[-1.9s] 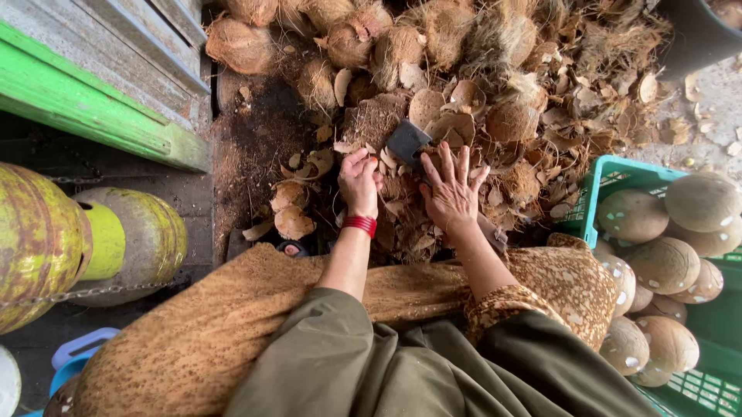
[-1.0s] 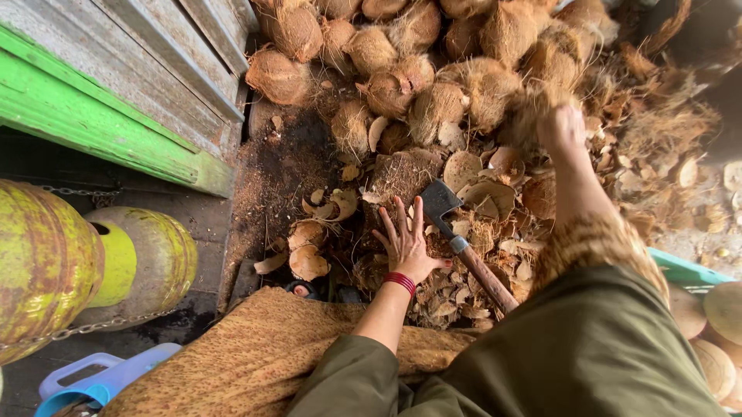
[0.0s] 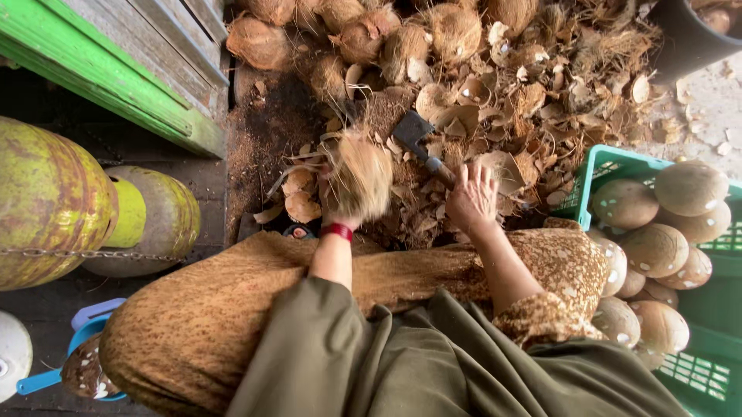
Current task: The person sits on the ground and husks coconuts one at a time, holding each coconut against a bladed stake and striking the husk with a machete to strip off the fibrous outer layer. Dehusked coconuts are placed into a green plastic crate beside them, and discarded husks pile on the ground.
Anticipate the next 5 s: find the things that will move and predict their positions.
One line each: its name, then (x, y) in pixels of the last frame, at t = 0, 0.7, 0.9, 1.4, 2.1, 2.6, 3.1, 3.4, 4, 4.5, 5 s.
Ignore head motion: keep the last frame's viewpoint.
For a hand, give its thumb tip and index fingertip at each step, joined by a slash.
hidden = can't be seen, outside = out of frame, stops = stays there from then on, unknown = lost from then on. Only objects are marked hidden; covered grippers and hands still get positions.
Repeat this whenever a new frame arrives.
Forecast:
fibrous brown coconut: (358, 176) (370, 163) (374, 158) (362, 158) (378, 156) (377, 155) (372, 161) (370, 170) (369, 156) (384, 155) (381, 155)
wooden-handled machete: (435, 164) (435, 164) (424, 166) (456, 173) (430, 188) (449, 177) (441, 179) (447, 173) (460, 181) (545, 157) (469, 146)
tuft of pale husk fibre: (493, 169) (483, 152) (698, 26) hidden hidden hidden hidden hidden hidden hidden hidden
left hand: (320, 164)/(346, 151) (383, 167)/(340, 127) (389, 180)/(351, 129) (379, 171)/(334, 128) (399, 180)/(378, 128) (392, 179)/(372, 128) (392, 177)/(359, 128) (389, 177)/(354, 140) (347, 147)/(336, 145) (379, 145)/(337, 152) (382, 139)/(337, 147)
right hand: (453, 188)/(453, 168) (479, 170)/(480, 117) (431, 185)/(436, 166) (454, 198)/(456, 192) (415, 206)/(421, 206) (420, 200)/(427, 198) (438, 204)/(439, 202) (428, 202)/(433, 201) (446, 205)/(449, 205) (469, 181)/(474, 184) (445, 188)/(448, 182)

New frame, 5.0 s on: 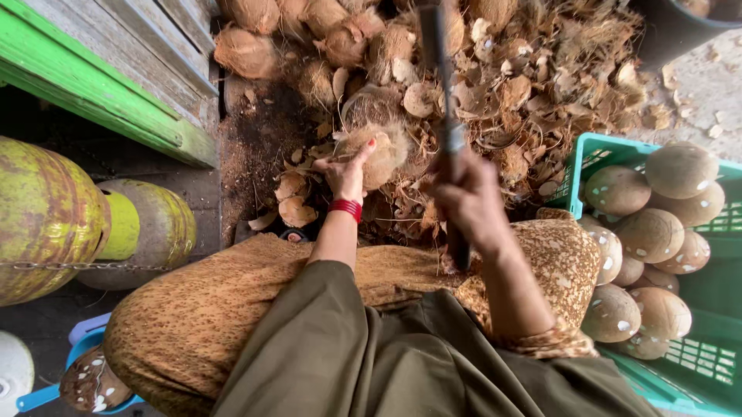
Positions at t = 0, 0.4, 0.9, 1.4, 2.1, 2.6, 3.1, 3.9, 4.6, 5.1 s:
fibrous brown coconut: (371, 155) (364, 150) (357, 165) (378, 158) (370, 156) (358, 157) (367, 161) (380, 160) (380, 155) (353, 172)
wooden-handled machete: (452, 137) (414, 185) (404, 188) (424, 165) (460, 144) (411, 183) (413, 191) (433, 181) (410, 180) (413, 191)
left hand: (373, 140)/(329, 151) (371, 133)/(330, 141) (365, 161)/(331, 142) (382, 191)/(360, 125) (391, 184)/(355, 122) (385, 181)/(347, 131) (370, 187)/(377, 140) (380, 191)/(349, 140) (384, 180)/(358, 130) (374, 198)/(336, 141)
right hand: (435, 183)/(437, 177) (396, 217)/(400, 213) (390, 218)/(399, 214) (410, 205)/(415, 201) (438, 183)/(445, 186) (406, 219)/(408, 213) (402, 222)/(409, 212) (412, 193)/(412, 185) (403, 216)/(402, 213) (409, 223)/(410, 225)

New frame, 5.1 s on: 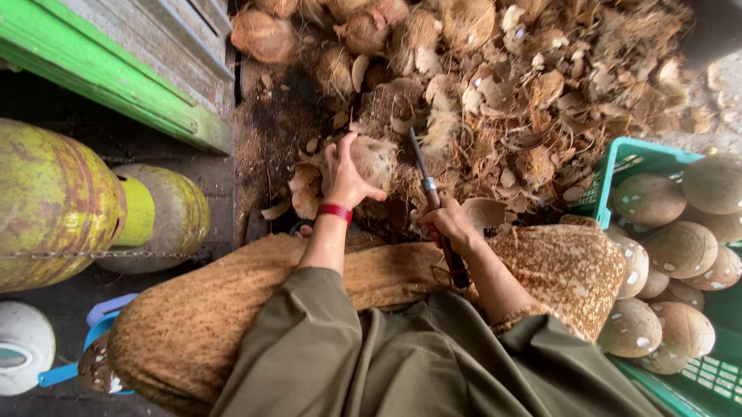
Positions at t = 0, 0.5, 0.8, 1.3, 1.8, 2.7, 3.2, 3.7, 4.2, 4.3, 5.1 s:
fibrous brown coconut: (369, 163) (380, 152) (386, 151) (388, 147) (387, 148) (395, 155) (409, 153) (405, 153) (393, 152) (393, 152) (391, 143)
wooden-handled machete: (429, 185) (443, 177) (435, 186) (424, 176) (422, 178) (434, 177) (452, 182) (454, 184) (422, 190) (433, 187) (446, 153)
left hand: (389, 191)/(353, 130) (396, 172)/(362, 126) (402, 184)/(374, 121) (392, 180)/(375, 120) (399, 178)/(372, 115) (405, 185)/(385, 127) (403, 187)/(393, 124) (404, 183)/(384, 121) (403, 180)/(386, 122) (399, 182)/(380, 123) (402, 171)/(380, 117)
right hand: (423, 218)/(424, 220) (432, 210)/(436, 207) (418, 221)/(428, 217) (412, 213)/(419, 208) (414, 210)/(421, 208) (425, 220)/(430, 216) (434, 221)/(443, 218) (433, 218)/(441, 216) (414, 226)/(420, 218) (423, 222)/(430, 218) (435, 184)/(440, 175)

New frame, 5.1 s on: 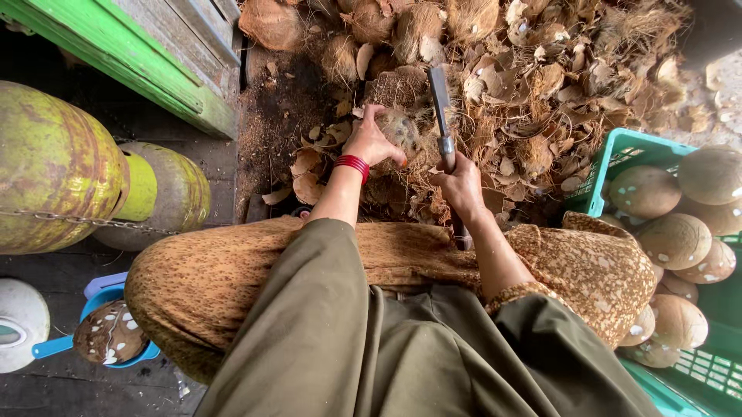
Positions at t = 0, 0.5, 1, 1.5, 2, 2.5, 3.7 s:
wooden-handled machete: (446, 146) (444, 153) (444, 153) (446, 155) (460, 154) (433, 178) (440, 181)
right hand: (435, 177)/(439, 168) (296, 254)/(287, 239) (362, 322)/(368, 343) (448, 180)/(456, 167) (445, 182)/(441, 189) (423, 206)/(424, 205) (424, 206)/(429, 206)

